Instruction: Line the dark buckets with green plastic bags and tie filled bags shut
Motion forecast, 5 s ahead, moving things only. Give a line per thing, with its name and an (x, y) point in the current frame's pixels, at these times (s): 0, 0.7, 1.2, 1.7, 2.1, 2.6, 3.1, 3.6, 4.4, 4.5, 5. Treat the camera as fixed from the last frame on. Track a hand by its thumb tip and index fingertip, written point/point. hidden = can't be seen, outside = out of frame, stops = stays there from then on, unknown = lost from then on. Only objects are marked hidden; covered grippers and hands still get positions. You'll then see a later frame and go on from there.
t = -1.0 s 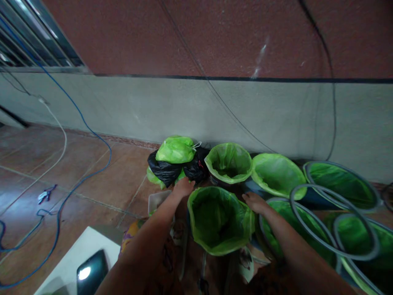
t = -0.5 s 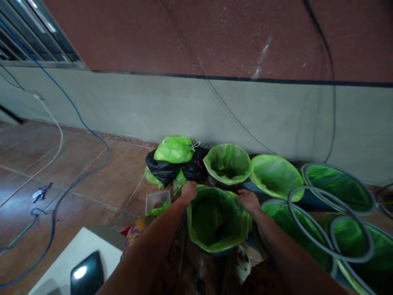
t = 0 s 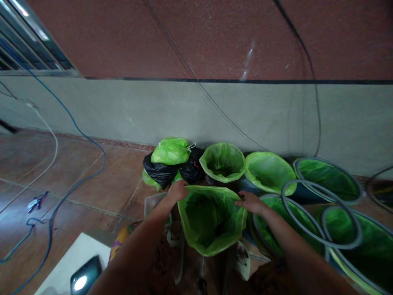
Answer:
filled green drawstring bag: (212, 219) (213, 217) (212, 213) (213, 216) (218, 209) (213, 212) (210, 216) stops

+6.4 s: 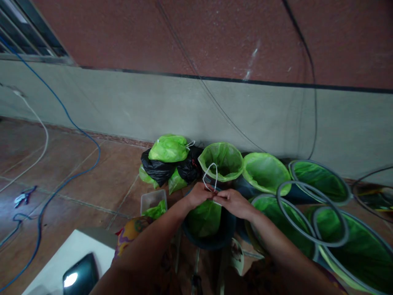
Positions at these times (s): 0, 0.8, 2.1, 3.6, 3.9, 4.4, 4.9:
left hand: (217, 197)/(217, 197) (217, 191)/(220, 194) (219, 198)/(217, 198) (199, 190)/(199, 191) (206, 188)/(207, 194) (223, 201)/(221, 201) (219, 192)/(216, 194)
right hand: (214, 197)/(220, 206) (216, 196)/(212, 196) (224, 191)/(221, 195) (227, 203)/(235, 207) (222, 195)/(230, 201) (221, 185)/(221, 196) (217, 194)/(218, 197)

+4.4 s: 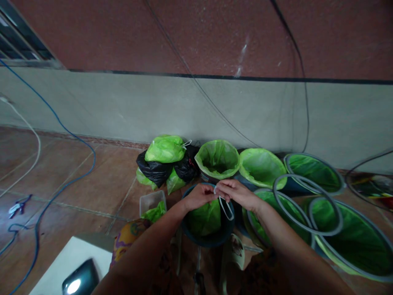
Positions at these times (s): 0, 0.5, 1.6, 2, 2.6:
left hand: (220, 199)/(218, 199) (216, 190)/(213, 192) (211, 192)/(215, 191) (215, 192)/(215, 194) (208, 193)/(211, 196)
right hand: (217, 183)/(217, 193) (214, 192)/(215, 195) (211, 194)/(213, 198) (217, 194)/(216, 197) (225, 194)/(222, 198)

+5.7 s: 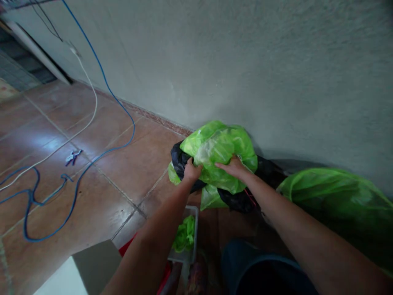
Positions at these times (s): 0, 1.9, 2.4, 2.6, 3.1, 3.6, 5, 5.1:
filled green drawstring bag: (222, 156) (233, 162) stops
empty green plastic bag: (185, 234) hidden hidden hidden outside hidden hidden hidden
right hand: (217, 165)/(229, 152) outside outside outside outside unknown

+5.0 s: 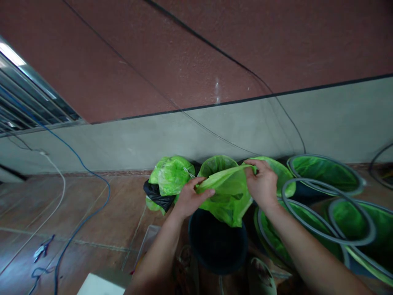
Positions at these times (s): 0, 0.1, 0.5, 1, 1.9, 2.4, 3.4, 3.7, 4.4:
empty green plastic bag: (226, 195) (226, 195) (223, 195) (219, 215) (214, 190) (213, 194) (203, 200) (212, 207) (211, 213)
left hand: (213, 192)/(209, 181) (210, 187)/(211, 187) (185, 178)/(187, 176) (204, 183)/(207, 179) (193, 183)/(193, 183) (184, 185)/(188, 178) (202, 186)/(204, 189) (191, 187)/(196, 182) (192, 183)/(197, 176)
right hand: (249, 168)/(244, 163) (248, 169)/(243, 164) (248, 180)/(244, 173) (219, 187)/(212, 179) (234, 178)/(236, 159) (236, 177)/(225, 171) (213, 186)/(210, 182) (226, 178)/(222, 175) (216, 188)/(219, 170)

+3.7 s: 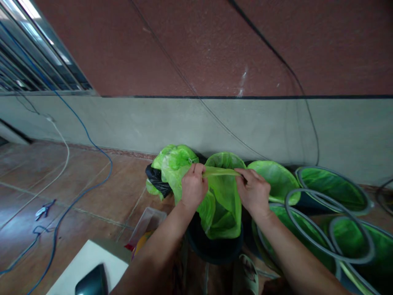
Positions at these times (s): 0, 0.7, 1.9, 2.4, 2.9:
empty green plastic bag: (218, 201) (216, 206) (218, 194) (233, 194) (287, 165)
left hand: (199, 177)/(205, 173) (202, 174)/(207, 168) (200, 173)/(203, 172) (184, 165)/(186, 162) (163, 186)/(178, 176)
right hand: (238, 175)/(233, 171) (225, 182)/(231, 166) (251, 178)/(245, 168) (281, 177)/(273, 165) (386, 245)/(365, 213)

